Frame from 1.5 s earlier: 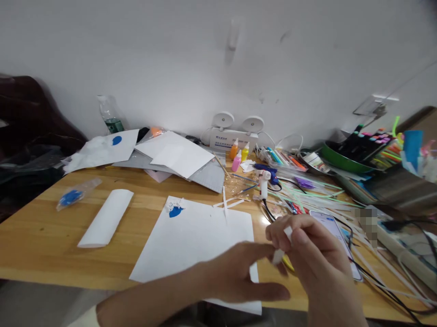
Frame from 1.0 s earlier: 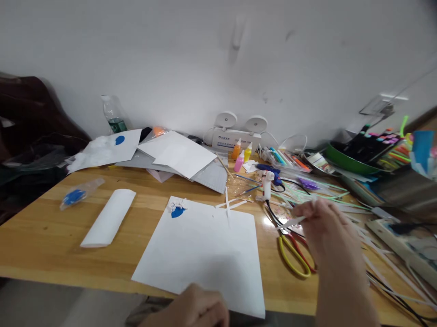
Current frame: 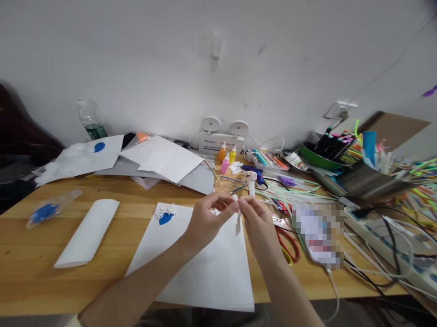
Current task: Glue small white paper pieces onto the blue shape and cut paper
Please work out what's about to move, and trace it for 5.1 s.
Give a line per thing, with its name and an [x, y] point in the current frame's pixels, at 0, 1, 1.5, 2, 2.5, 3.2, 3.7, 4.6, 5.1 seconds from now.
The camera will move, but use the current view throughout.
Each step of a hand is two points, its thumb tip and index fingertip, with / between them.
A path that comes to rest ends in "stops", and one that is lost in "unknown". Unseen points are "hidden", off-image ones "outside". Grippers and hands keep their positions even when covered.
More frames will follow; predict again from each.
small white paper strip: [238, 211] [214, 201] [211, 208] [210, 211] [211, 209] stops
left hand: [238, 205]/[236, 205] [210, 201]/[213, 204] [211, 210]/[211, 213] [210, 211]/[210, 214] [209, 212]/[210, 215] [209, 211]/[213, 212] [210, 210]/[215, 212] [211, 208]/[213, 209] [210, 207]/[214, 207]
right hand: [241, 201]/[239, 205] [217, 199]/[214, 199] [215, 208]/[214, 211] [216, 211]/[215, 212] [216, 212]/[216, 214] [215, 211]/[215, 213] stops

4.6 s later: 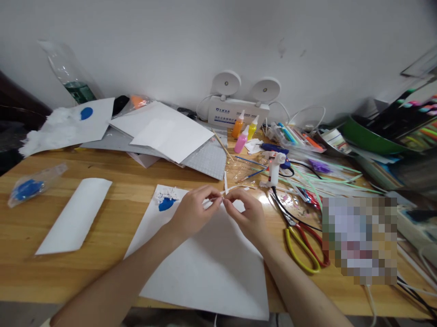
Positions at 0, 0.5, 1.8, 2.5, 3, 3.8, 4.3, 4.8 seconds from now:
small white paper strip: [223, 197] [223, 197] [224, 197] [223, 197] [224, 196] [222, 188] [223, 197] [233, 194]
left hand: [221, 199]/[223, 200] [220, 198]/[225, 198] [223, 199]/[224, 198] [221, 199]/[227, 197] [222, 198]/[227, 196] [207, 183]/[209, 185] [215, 188]/[218, 189] [145, 156]/[158, 169]
right hand: [227, 201]/[225, 204] [226, 200]/[225, 202] [229, 199]/[229, 202] [227, 201]/[226, 203] [228, 198]/[225, 198] [240, 193]/[239, 194] [232, 202]/[231, 206] [240, 197]/[240, 200]

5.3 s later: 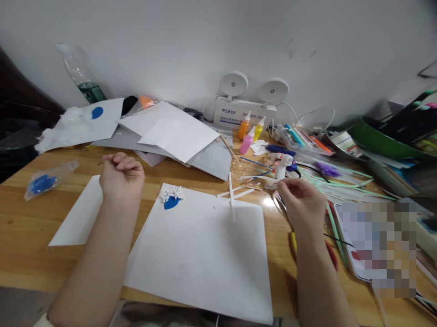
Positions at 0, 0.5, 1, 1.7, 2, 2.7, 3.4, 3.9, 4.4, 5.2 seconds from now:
small white paper strip: [272, 185] [278, 185] [231, 206] [230, 204] [229, 202] stops
left hand: [110, 154]/[110, 159] [164, 151]/[160, 144] [231, 209]/[234, 213] [227, 204]/[231, 204] [228, 203]/[232, 202] [227, 202]/[231, 200] stops
right hand: [279, 184]/[279, 183] [286, 185]/[287, 186] [236, 206]/[236, 210] [233, 206]/[233, 208] [234, 204]/[233, 207] [235, 202]/[229, 202] [232, 204]/[231, 208] [233, 202]/[231, 203] stops

